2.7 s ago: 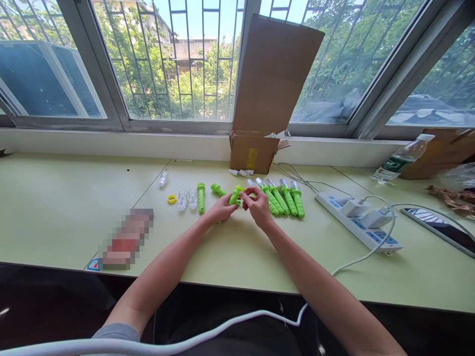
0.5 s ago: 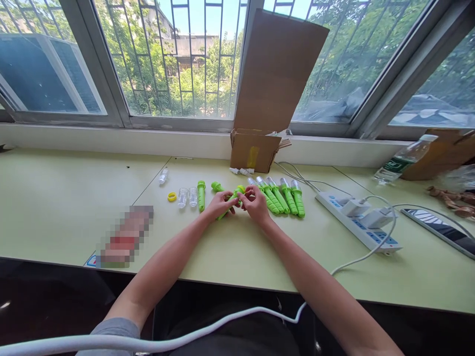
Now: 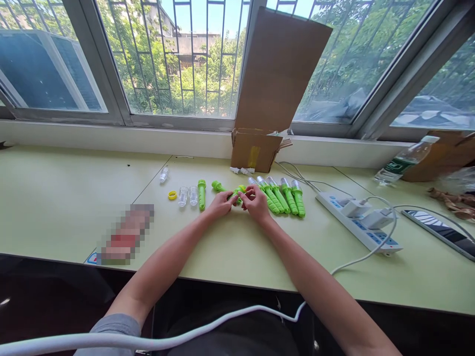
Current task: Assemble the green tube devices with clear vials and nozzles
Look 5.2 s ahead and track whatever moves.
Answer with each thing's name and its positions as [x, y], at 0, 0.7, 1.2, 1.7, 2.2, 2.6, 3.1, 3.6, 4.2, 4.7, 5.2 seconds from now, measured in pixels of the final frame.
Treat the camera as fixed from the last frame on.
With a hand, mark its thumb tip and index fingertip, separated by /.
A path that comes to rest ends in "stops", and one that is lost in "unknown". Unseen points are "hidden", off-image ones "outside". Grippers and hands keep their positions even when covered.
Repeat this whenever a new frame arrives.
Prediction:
left hand: [241, 197]/[236, 205] [242, 201]/[232, 198] [240, 198]/[234, 199] [240, 198]/[238, 199] [237, 199]/[233, 195] [239, 198]/[232, 197] [238, 197]/[232, 198] [237, 195]/[231, 198] [236, 198]/[232, 194] stops

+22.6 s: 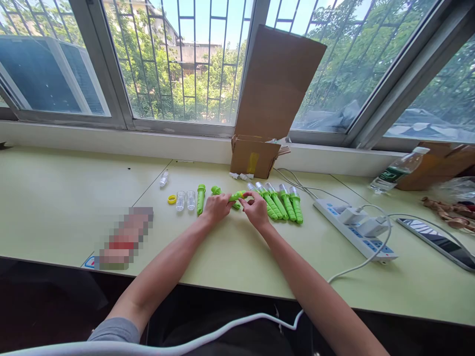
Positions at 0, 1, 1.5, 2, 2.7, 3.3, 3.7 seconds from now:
left hand: [233, 202]/[230, 199] [236, 203]/[231, 207] [237, 202]/[232, 208] [237, 206]/[231, 204] [229, 208]/[228, 208] stops

